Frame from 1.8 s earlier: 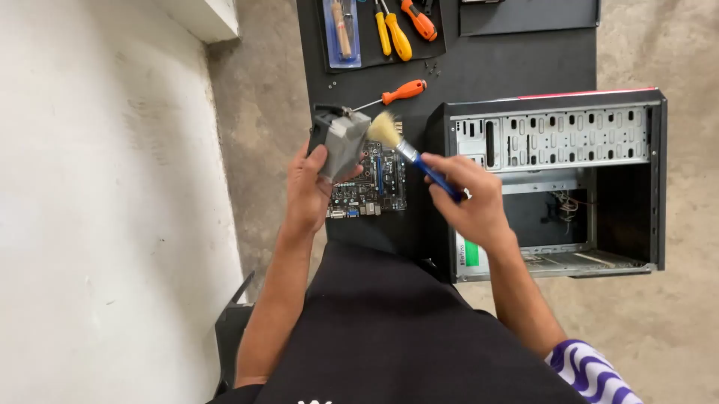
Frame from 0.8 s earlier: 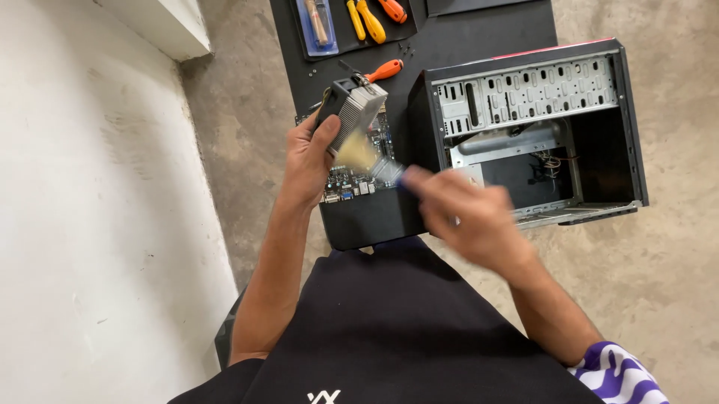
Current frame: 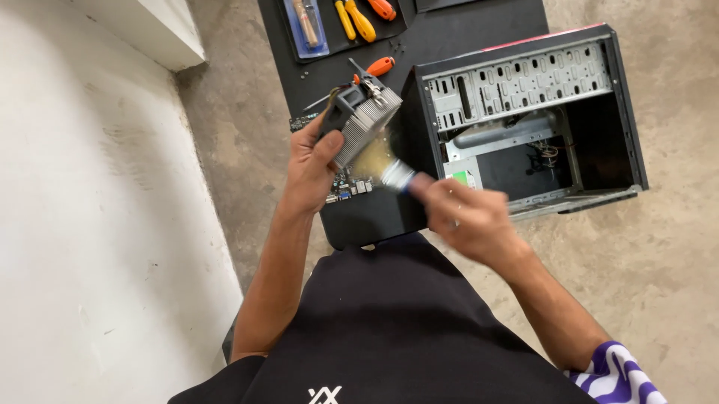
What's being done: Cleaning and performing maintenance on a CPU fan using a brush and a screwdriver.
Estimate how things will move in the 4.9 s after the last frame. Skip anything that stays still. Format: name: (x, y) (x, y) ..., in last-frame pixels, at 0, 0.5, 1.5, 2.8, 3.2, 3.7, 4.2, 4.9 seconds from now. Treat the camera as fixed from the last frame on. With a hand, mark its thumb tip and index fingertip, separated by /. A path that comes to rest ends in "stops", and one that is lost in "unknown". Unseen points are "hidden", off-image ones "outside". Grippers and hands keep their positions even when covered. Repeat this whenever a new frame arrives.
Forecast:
black CPU fan with heatsink: (359, 117) (364, 120) (354, 120) (372, 148) (376, 151) (373, 151) (373, 150) (371, 166)
brush with blue and yellow handle: (411, 183) (463, 152) (434, 183) (450, 156) (423, 175) (430, 176) (423, 181) (524, 123)
left hand: (337, 135)/(352, 118) (338, 124)/(363, 134) (378, 165)/(328, 101) (395, 166)/(347, 121) (398, 165)/(357, 122) (396, 163)/(355, 119) (397, 164)/(354, 123) (355, 194)/(362, 131)
right hand: (433, 197)/(419, 191) (480, 176)/(471, 159) (463, 205)/(443, 177) (477, 163)/(536, 112) (422, 200)/(434, 186) (433, 184)/(439, 187) (425, 201)/(429, 199) (565, 103)/(575, 102)

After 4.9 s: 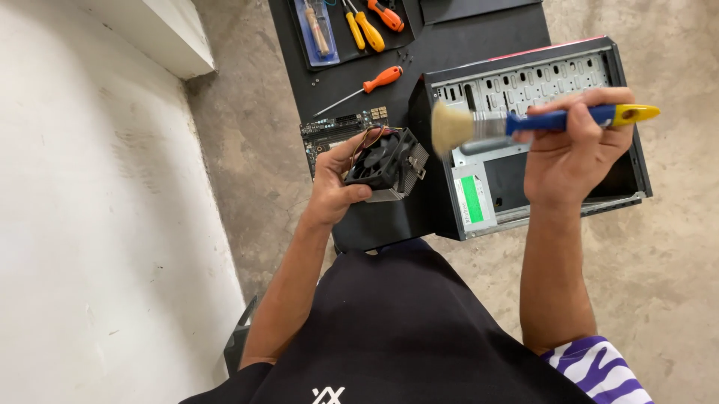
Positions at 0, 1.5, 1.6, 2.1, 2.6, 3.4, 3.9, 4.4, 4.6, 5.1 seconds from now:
black CPU fan with heatsink: (385, 164) (389, 137) (392, 138) (378, 134) (369, 126) (366, 118) (359, 125) (368, 155) (367, 154) (353, 156)
brush with blue and yellow handle: (534, 122) (443, 184) (441, 184) (441, 175) (453, 179) (436, 189) (427, 193) (447, 184) (450, 193) (426, 183)
left hand: (369, 190)/(375, 131) (395, 157)/(361, 120) (384, 151)/(362, 129) (360, 142)/(369, 136) (356, 136)/(365, 122) (349, 129)/(360, 136) (336, 133)/(355, 133) (345, 136)/(380, 147) (350, 137)/(372, 152) (332, 149)/(348, 165)
right hand: (573, 103)/(583, 103) (414, 158)/(416, 132) (401, 157)/(409, 135) (459, 141)/(437, 139) (465, 206)/(452, 191) (449, 221)/(436, 202) (443, 230)/(430, 211) (486, 186)/(462, 188) (495, 201)/(465, 203) (461, 185)/(440, 188)

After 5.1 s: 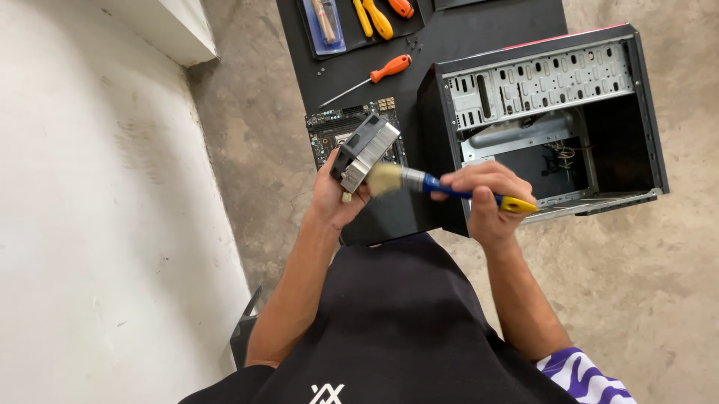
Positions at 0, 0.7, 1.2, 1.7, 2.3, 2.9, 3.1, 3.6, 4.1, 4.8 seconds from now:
black CPU fan with heatsink: (364, 153) (305, 201) (313, 233) (352, 223) (363, 208) stops
brush with blue and yellow handle: (444, 186) (404, 209) stops
left hand: (342, 145)/(358, 162) (292, 196)/(299, 170) (302, 227)/(305, 213) (351, 222)/(346, 206) (361, 209)/(351, 196) (360, 221)/(340, 199) (351, 221)/(338, 206) (346, 217)/(341, 210) (346, 211)/(339, 202) (332, 202)/(335, 203)
right hand: (479, 187)/(455, 188) (399, 228)/(392, 215) (371, 209)/(374, 190) (374, 201)/(371, 203) (374, 208)/(376, 197) (378, 198)/(375, 197) (380, 198)/(376, 196) (384, 198)/(382, 195) (375, 204)/(373, 194) (400, 116)/(406, 126)

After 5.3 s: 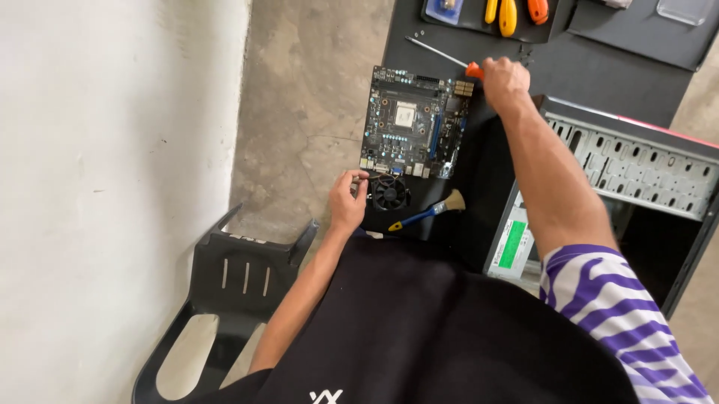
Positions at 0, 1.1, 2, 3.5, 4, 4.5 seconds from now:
long screwdriver with orange handle: (469, 67) (491, 237) (443, 210) (436, 215) (427, 212) (424, 208)
left hand: (363, 179)/(368, 177) (376, 175)/(357, 148) (390, 220)/(386, 183) (383, 219)/(387, 184) (389, 215)/(384, 188) (407, 204)/(411, 187)
right hand: (493, 81)/(490, 76) (545, 258)/(553, 242) (451, 205)/(461, 199) (450, 203)/(426, 212) (432, 199)/(432, 201) (442, 199)/(418, 203)

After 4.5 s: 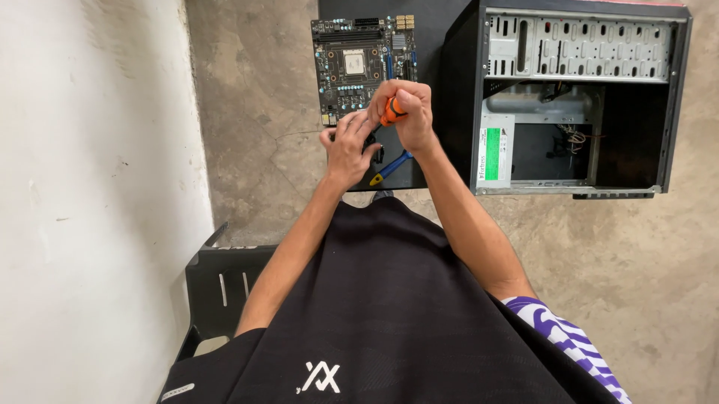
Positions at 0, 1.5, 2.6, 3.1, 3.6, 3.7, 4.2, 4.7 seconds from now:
left hand: (379, 144)/(377, 124) (387, 128)/(383, 117) (376, 128)/(384, 88) (376, 125)/(381, 85) (386, 130)/(383, 85) (384, 127)/(387, 86) (381, 130)/(390, 98) (385, 125)/(392, 104)
right hand: (399, 90)/(381, 113) (381, 112)/(383, 106) (374, 123)/(378, 116) (370, 120)/(379, 109) (379, 114)/(387, 104) stops

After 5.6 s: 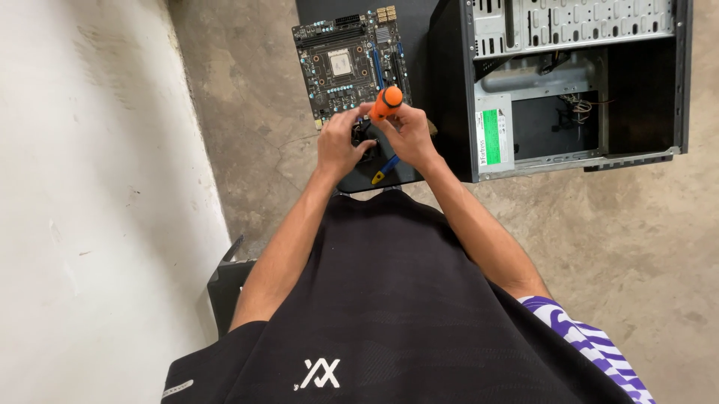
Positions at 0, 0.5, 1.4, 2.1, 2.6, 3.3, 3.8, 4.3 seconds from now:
black CPU fan with heatsink: (364, 139) (370, 150) (362, 145) (370, 147) (370, 148) (373, 151) (373, 150) (367, 145)
left hand: (376, 146)/(362, 111) (372, 126)/(364, 131) (360, 141)/(365, 122) (369, 130)/(366, 127) (370, 131)/(365, 126) (369, 132)/(367, 126) (366, 128)/(363, 128) (378, 130)/(372, 112)

